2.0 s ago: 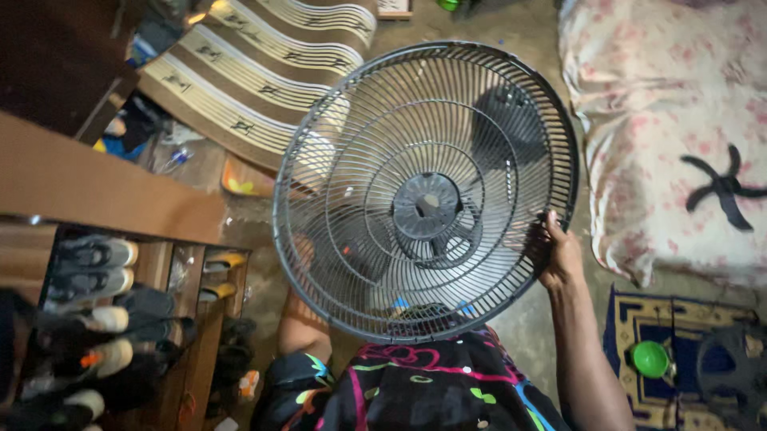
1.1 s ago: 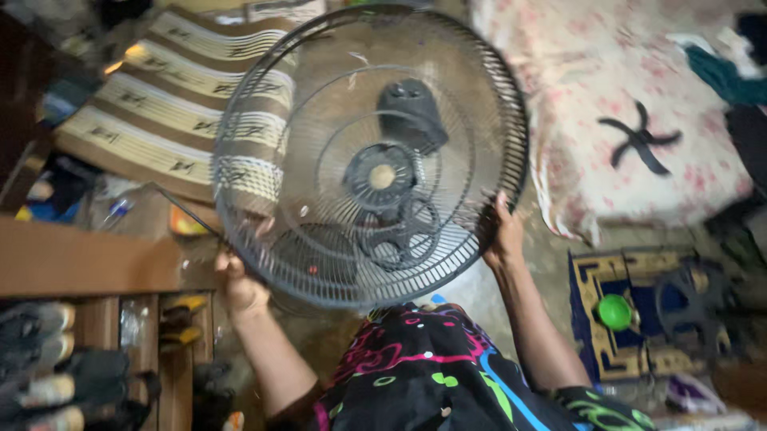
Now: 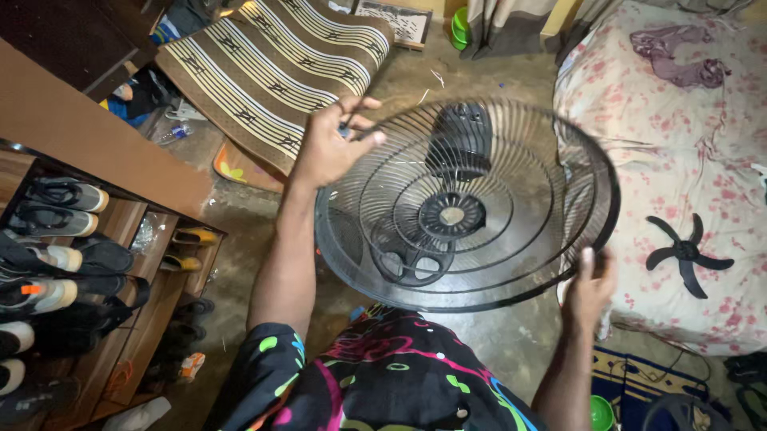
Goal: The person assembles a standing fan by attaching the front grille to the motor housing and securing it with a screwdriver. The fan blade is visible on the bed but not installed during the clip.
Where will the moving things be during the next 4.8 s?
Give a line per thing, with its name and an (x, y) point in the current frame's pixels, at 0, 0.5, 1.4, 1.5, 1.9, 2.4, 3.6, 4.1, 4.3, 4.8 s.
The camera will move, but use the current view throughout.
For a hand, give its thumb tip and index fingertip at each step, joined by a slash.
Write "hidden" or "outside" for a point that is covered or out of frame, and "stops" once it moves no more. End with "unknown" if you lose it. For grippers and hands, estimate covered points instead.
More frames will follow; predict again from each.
round black fan grille: (455, 212) (441, 220) (471, 219) (463, 218) (452, 220) (419, 229) (437, 216) (426, 222) (424, 218) (454, 209)
long black-handled screwdriver: (344, 127) (337, 148) (328, 175) (320, 177) hidden hidden (339, 182) (373, 156) (330, 167) (295, 185)
left hand: (383, 141)/(378, 108) (419, 194)/(438, 132) (347, 188)/(343, 197) (341, 186)/(337, 194) (359, 182)/(356, 172) (402, 190)/(392, 172) (352, 192)/(342, 179) (371, 176)/(359, 156) (357, 181)/(331, 146) (339, 215)/(330, 195)
right hand: (584, 249)/(593, 242) (552, 228)/(553, 204) (583, 283)/(588, 269) (565, 280)/(577, 269) (563, 283)/(601, 251) (504, 229)/(502, 200) (550, 250)/(564, 239) (531, 220)/(530, 212) (542, 214)/(539, 212) (574, 228)/(571, 225)

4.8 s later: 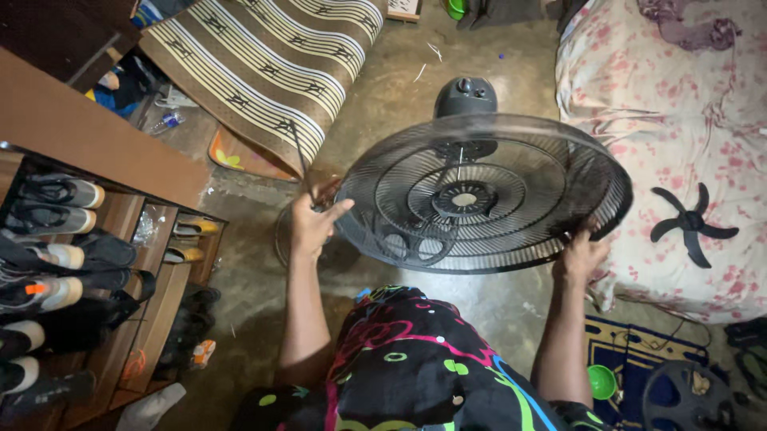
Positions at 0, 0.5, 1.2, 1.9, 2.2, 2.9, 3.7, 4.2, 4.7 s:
round black fan grille: (470, 198) (498, 205) (521, 212) (525, 203) (478, 206) (432, 229) (464, 207) (545, 214) (510, 207)
long black-handled screwdriver: (304, 174) (338, 185) (455, 210) (397, 171) (419, 167) (339, 187) (259, 206) (330, 211) (394, 240)
left hand: (351, 204)/(341, 183) (373, 204)/(370, 176) (442, 215)/(434, 173) (392, 192)/(390, 172) (396, 196)/(391, 163) (398, 218)/(378, 171) (291, 204)/(284, 189) (376, 262)/(365, 210) (394, 244)/(391, 214)
right hand: (593, 216)/(588, 213) (581, 240)/(577, 232) (529, 236)/(521, 226) (505, 238)/(483, 240) (528, 258)/(540, 261) (503, 239)/(500, 219) (591, 236)/(584, 226) (548, 254)/(526, 234) (490, 239)/(470, 244)

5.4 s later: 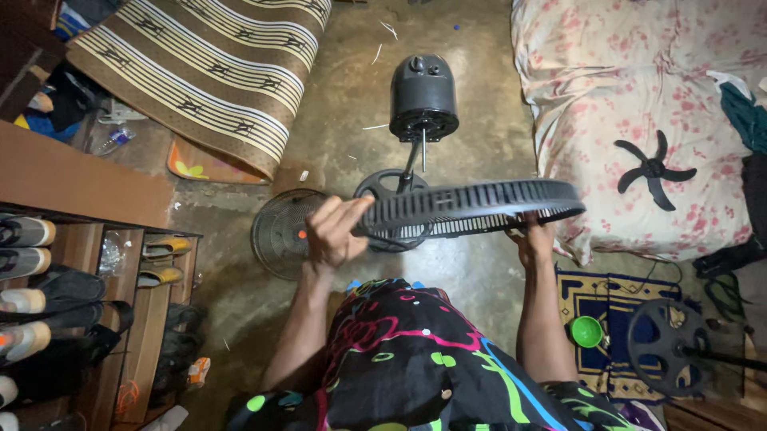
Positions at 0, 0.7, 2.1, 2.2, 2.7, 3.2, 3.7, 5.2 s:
round black fan grille: (465, 210) (441, 152) (435, 169) (440, 207) (440, 207) (440, 207) hidden hidden
long black-handled screwdriver: (341, 181) (325, 140) (292, 176) (291, 185) (493, 351) (682, 318) (590, 249) (507, 252)
black five-blade fan propeller: (652, 169) (652, 169) (652, 169) (652, 169) (652, 169) (652, 169) (652, 169) (671, 221)
left hand: (358, 221)/(366, 194) (317, 156)/(323, 135) (306, 184)/(281, 158) (316, 192)/(278, 164) (526, 392)/(523, 316) (679, 345)/(670, 325) (590, 268)/(583, 259) (520, 276)/(511, 270)
right hand: (530, 209)/(533, 203) (538, 168)/(534, 165) (500, 198)/(517, 190) (490, 205)/(493, 194) (525, 298)/(513, 285) (627, 319)/(611, 314) (643, 263)/(652, 266) (692, 228)/(680, 225)

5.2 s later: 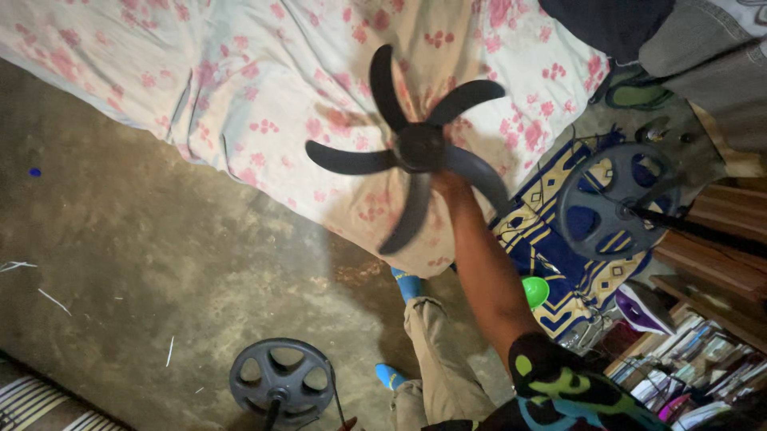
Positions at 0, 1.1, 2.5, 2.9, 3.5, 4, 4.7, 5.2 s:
long black-handled screwdriver: (338, 405) (358, 396) (362, 391) (367, 359) (392, 250) (383, 264) (376, 278) (366, 315)
black five-blade fan propeller: (419, 147) (411, 112) (333, 108) stops
left hand: (376, 409)/(368, 402) (375, 407)/(365, 397) (384, 403)/(372, 393) (385, 383)/(378, 371) (400, 279)/(395, 266) (392, 291)/(387, 280) (387, 300)/(382, 292) (379, 339)/(375, 331)
right hand: (440, 130)/(432, 136) (475, 134)/(494, 120) (411, 138)/(406, 130) (420, 143)/(420, 138) (428, 138)/(429, 138) (431, 142)/(427, 140) (463, 117)/(469, 120) (430, 215)/(435, 230)

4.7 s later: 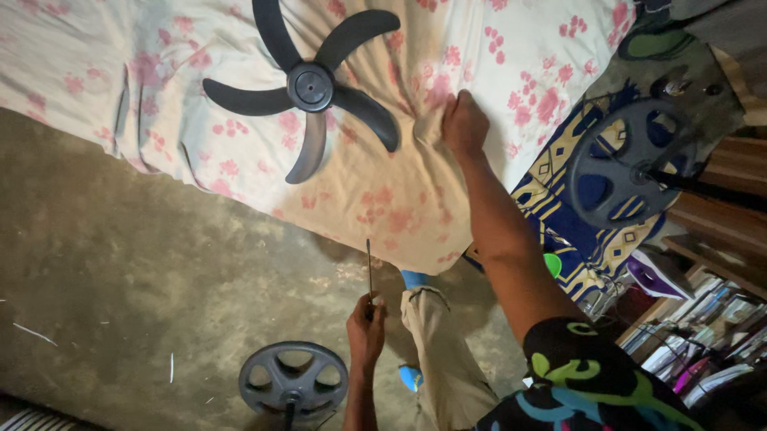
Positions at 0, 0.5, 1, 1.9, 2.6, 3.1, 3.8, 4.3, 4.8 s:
long black-handled screwdriver: (369, 280) (361, 319) outside outside hidden hidden hidden hidden hidden
left hand: (381, 303)/(376, 293) (376, 344)/(372, 334) outside outside unknown
right hand: (451, 98)/(458, 100) (420, 214)/(426, 229) outside unknown

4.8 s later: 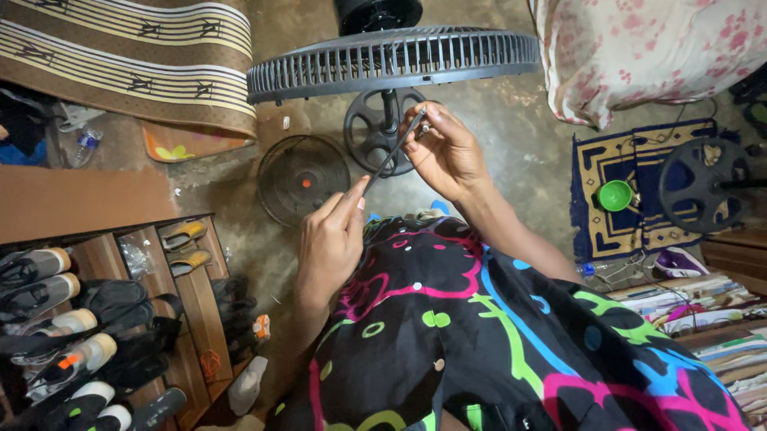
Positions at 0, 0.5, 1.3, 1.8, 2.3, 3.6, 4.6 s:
round black fan grille: (393, 63) (393, 63) (393, 63) (393, 63) outside outside (405, 2)
long black-handled screwdriver: (386, 160) (383, 162) (386, 154) (337, 147) (335, 14) outside (318, 27)
small silver screws: (424, 123) (420, 117) (421, 107) hidden hidden hidden hidden
left hand: (361, 201)/(367, 177) (355, 209)/(361, 176) (365, 192)/(371, 169) (363, 133)/(353, 105) outside outside outside
right hand: (435, 110)/(421, 110) (431, 115)/(424, 116) (429, 103)/(417, 105) (424, 76)/(423, 79) (416, 53)/(421, 56) (430, 35)/(432, 31) (438, 21)/(439, 18)

